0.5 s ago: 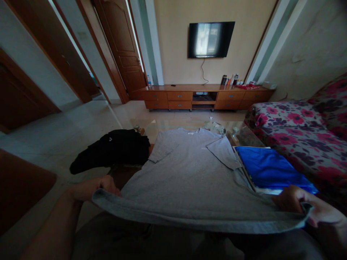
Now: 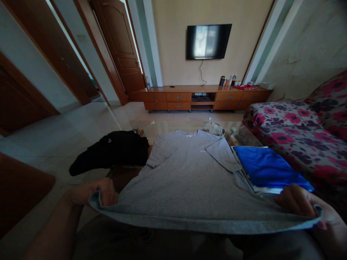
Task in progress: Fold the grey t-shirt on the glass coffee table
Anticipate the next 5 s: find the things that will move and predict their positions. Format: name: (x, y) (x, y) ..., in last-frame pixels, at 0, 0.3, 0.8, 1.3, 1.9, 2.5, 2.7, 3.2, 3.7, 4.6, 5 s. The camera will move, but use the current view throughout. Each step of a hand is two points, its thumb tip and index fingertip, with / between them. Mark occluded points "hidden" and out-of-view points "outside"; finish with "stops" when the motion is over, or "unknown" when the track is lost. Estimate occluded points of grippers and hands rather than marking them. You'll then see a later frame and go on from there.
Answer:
grey t-shirt: (191, 182) (191, 182) (192, 165) (193, 165) (190, 163) stops

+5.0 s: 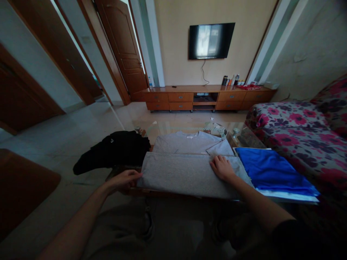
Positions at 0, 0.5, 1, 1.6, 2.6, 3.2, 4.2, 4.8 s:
grey t-shirt: (191, 165) (190, 165) (190, 165) (190, 165) (188, 166) (191, 165) (191, 160) (190, 157)
left hand: (143, 176)/(140, 180) (139, 176)/(142, 175) (140, 183)/(144, 177) (137, 183)/(134, 188) unknown
right hand: (211, 163)/(215, 163) (211, 163)/(214, 163) (211, 163)/(214, 163) (212, 163)/(215, 163) (225, 161)/(228, 160) (227, 158)/(228, 158) (209, 161)/(210, 153) (196, 164)/(197, 155)

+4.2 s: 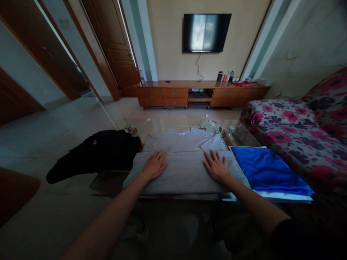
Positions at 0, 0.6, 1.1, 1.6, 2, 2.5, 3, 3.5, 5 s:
grey t-shirt: (185, 162) (185, 159) (185, 159) (186, 164) (185, 164) (185, 168) (185, 167) (186, 167) (185, 175)
left hand: (167, 163)/(167, 154) (179, 165)/(177, 153) (175, 175)/(174, 161) (152, 183)/(154, 168) (147, 179)/(148, 165) (149, 169)/(148, 159) (152, 162)/(150, 154) (152, 145)/(147, 141) (133, 157)/(135, 154)
right hand: (205, 163)/(206, 154) (191, 166)/(192, 156) (199, 173)/(197, 162) (217, 178)/(215, 166) (218, 171)/(217, 159) (219, 168)/(219, 157) (219, 163)/(222, 154) (218, 147)/(221, 143) (237, 159)/(236, 157)

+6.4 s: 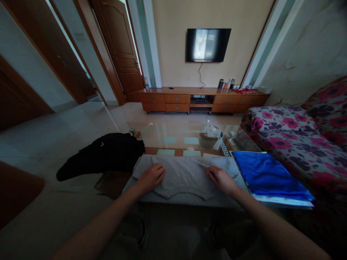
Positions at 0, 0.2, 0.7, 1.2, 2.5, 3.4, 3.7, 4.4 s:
left hand: (163, 173)/(164, 175) (152, 160)/(150, 158) (147, 157)/(143, 160) (145, 158)/(143, 159) (176, 173)/(179, 162) (184, 165)/(184, 157) (181, 166)/(180, 156) (154, 162)/(149, 153)
right hand: (210, 174)/(209, 176) (225, 161)/(228, 157) (232, 161)/(235, 165) (235, 162)/(234, 163) (203, 169)/(208, 158) (184, 162)/(186, 154) (186, 164)/(191, 156) (215, 165)/(222, 156)

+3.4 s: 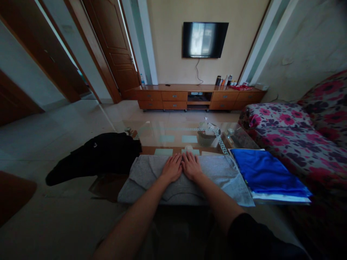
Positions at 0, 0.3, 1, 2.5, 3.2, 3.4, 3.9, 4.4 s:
left hand: (182, 165)/(183, 156) (179, 167)/(178, 156) (151, 162)/(146, 154) (150, 168)/(150, 163) (144, 167)/(148, 164) (145, 168)/(149, 164) (154, 168)/(153, 157) (171, 180)/(172, 165)
right hand: (182, 162)/(184, 154) (185, 164)/(189, 155) (214, 164)/(221, 155) (218, 161)/(223, 154) (218, 161)/(222, 155) (218, 161)/(222, 155) (218, 161)/(222, 155) (203, 172)/(206, 160)

